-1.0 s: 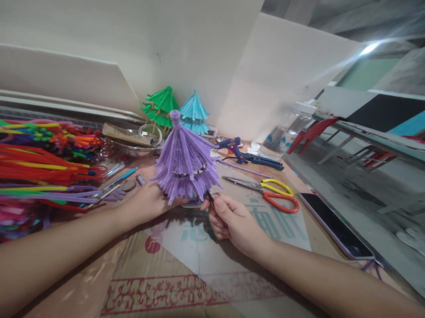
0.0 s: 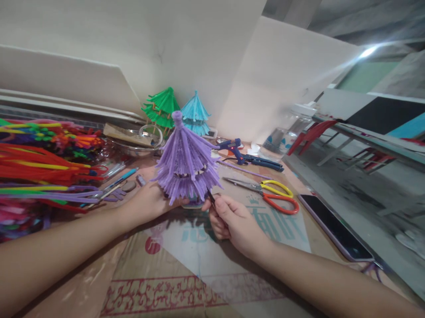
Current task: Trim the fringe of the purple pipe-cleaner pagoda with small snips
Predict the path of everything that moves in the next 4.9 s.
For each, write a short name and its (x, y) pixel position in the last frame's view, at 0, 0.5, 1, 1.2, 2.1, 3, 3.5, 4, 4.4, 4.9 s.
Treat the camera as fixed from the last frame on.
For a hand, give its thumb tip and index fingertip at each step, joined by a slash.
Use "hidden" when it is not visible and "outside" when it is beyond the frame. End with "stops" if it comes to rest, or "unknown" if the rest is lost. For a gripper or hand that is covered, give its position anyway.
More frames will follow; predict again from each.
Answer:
left hand: (186, 196)/(186, 194) (184, 194)/(186, 192) (182, 195)/(187, 199) (182, 195)/(186, 196) (188, 194)/(188, 197) (186, 195)/(188, 198) (186, 196)/(186, 199) (188, 194)/(185, 189) (185, 190)/(183, 186) (184, 191)/(182, 184)

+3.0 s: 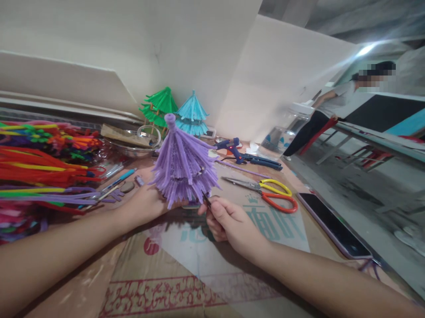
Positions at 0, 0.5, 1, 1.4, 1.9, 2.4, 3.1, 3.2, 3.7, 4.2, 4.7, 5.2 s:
small black snips: (209, 205) (208, 204) (209, 202) (208, 203) (209, 200) (214, 197) (214, 198) (214, 198) (211, 198) (215, 193) stops
left hand: (184, 196)/(186, 199) (184, 196)/(184, 199) (186, 194)/(183, 190) (184, 191)/(181, 186) (183, 191)/(181, 185) (184, 191)/(182, 179) (186, 191)/(181, 186) (186, 191)/(182, 186) (185, 191)/(182, 185) (183, 189)/(183, 180) stops
right hand: (209, 201)/(202, 215) (210, 200)/(203, 214) (210, 200)/(207, 214) (212, 200)/(202, 214) (214, 198)/(205, 213) (217, 194)/(207, 209) (216, 193)/(209, 210) (216, 193)/(209, 209) (214, 195)/(206, 210) (217, 191)/(209, 206) stops

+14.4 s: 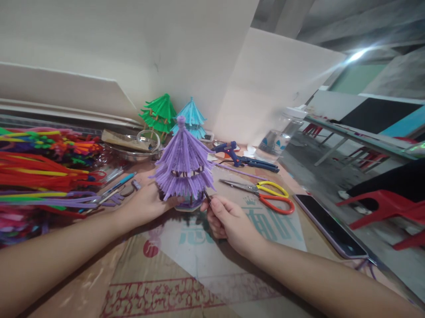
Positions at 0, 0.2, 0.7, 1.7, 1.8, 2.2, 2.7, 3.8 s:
purple pipe-cleaner pagoda: (183, 164) (184, 165) (184, 164) (182, 166) (185, 169) (190, 174) (189, 173) (182, 165)
small black snips: (208, 200) (208, 200) (209, 200) (227, 201) (226, 198) (226, 199) (228, 197) (220, 195)
left hand: (184, 194)/(183, 187) (184, 195)/(183, 187) (185, 194)/(183, 187) (183, 197)/(184, 190) (180, 198)/(181, 197) (176, 202)/(175, 205) (178, 200)/(178, 200) (186, 198)/(187, 181)
right hand: (210, 198)/(204, 211) (210, 197)/(204, 212) (210, 198)/(204, 212) (211, 205)/(212, 212) (212, 205)/(218, 216) (210, 203)/(211, 217) (211, 204)/(220, 213) (210, 198)/(205, 203)

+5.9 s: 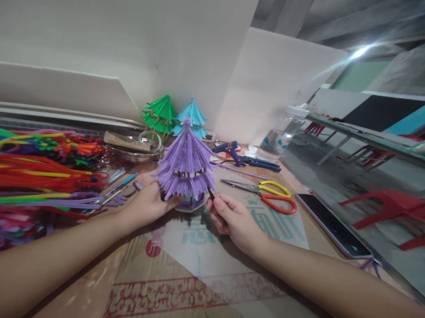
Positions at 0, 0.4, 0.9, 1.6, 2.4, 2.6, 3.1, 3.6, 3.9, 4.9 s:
purple pipe-cleaner pagoda: (187, 164) (184, 163) (185, 163) (184, 166) (184, 168) (186, 167) (187, 167) (178, 160) (180, 163) (184, 166)
small black snips: (212, 195) (210, 196) (212, 194) (211, 196) (221, 193) (225, 190) (227, 187) (206, 197) stops
left hand: (188, 193)/(184, 188) (186, 192)/(184, 185) (186, 192)/(183, 183) (186, 192)/(183, 182) (183, 192)/(181, 176) (184, 193)/(182, 180) (187, 193)/(184, 180) (183, 188)/(180, 178) (184, 191)/(181, 182) (187, 194)/(183, 186)
right hand: (212, 197)/(209, 210) (212, 197)/(205, 209) (212, 196)/(207, 207) (211, 195)/(205, 208) (211, 198)/(211, 205) (213, 192)/(211, 200) (217, 189)/(215, 198) (207, 200)/(200, 208) (210, 199)/(204, 210) (209, 201)/(202, 207)

